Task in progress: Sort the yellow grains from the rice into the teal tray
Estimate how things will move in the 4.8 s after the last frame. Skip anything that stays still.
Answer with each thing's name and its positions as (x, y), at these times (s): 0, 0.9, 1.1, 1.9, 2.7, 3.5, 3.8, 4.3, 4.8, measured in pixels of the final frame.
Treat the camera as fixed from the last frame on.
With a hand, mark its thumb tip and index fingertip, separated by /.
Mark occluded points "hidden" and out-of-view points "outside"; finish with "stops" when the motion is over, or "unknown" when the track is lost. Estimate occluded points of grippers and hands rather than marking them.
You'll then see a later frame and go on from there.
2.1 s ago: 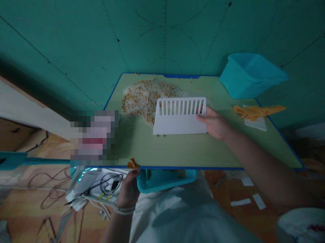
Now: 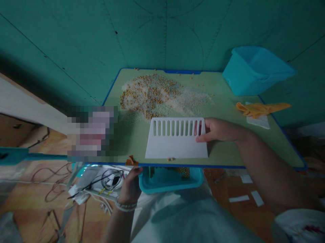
white slotted plastic scraper: (177, 138) (185, 104) (190, 96) (155, 97) (154, 111) (157, 119) (157, 124) (159, 128) (161, 139)
right hand: (196, 143)/(188, 137) (201, 111)/(198, 101) (205, 104)/(204, 93) (171, 92)/(170, 89) (171, 105)/(169, 100) (175, 112)/(173, 108) (175, 116)/(173, 112) (178, 122)/(177, 118) (181, 133)/(179, 129)

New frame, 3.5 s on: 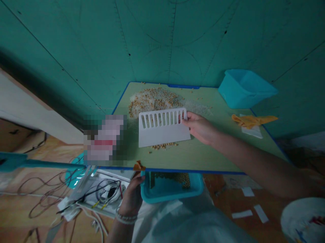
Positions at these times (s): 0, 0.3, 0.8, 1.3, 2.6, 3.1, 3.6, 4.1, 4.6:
white slotted plastic scraper: (164, 127) (164, 131) (167, 134) (168, 145) (186, 122) (179, 131) (177, 141) (176, 149) (184, 143)
shallow teal tray: (172, 186) (172, 186) (173, 186) (172, 186) (172, 185) (173, 185) (175, 185) (177, 185) (179, 186)
left hand: (145, 178)/(149, 167) (146, 176)/(149, 163) (147, 176)/(150, 170) (146, 176)/(149, 170) (146, 176)/(148, 168) (146, 175)/(148, 168) (148, 175)/(151, 168) (151, 175)/(156, 171) (153, 176)/(156, 169)
right hand: (180, 121)/(178, 117) (180, 124)/(178, 120) (184, 130)/(182, 126) (186, 139)/(184, 136) (202, 121)/(201, 117) (195, 129)/(193, 125) (195, 135)/(192, 132) (195, 143)/(193, 140) (205, 140)/(203, 137)

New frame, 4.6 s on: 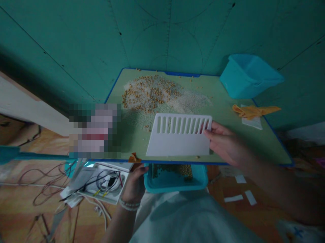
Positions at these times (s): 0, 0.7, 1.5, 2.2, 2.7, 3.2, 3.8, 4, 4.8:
white slotted plastic scraper: (181, 135) (218, 155) (176, 128) (173, 136) (173, 138) (176, 136) (193, 110) (190, 114) (171, 104)
shallow teal tray: (176, 178) (182, 178) (159, 178) (161, 177) stops
left hand: (148, 168)/(152, 161) (156, 164)/(155, 157) (135, 171)/(138, 168) (137, 170)/(138, 170) stops
right hand: (204, 131)/(201, 128) (241, 149)/(232, 141) (193, 122)/(191, 119) (192, 131)/(190, 129) (192, 133)/(190, 132) (197, 131)/(195, 128) (208, 112)/(208, 107) (207, 114)/(206, 108) (188, 105)/(187, 100)

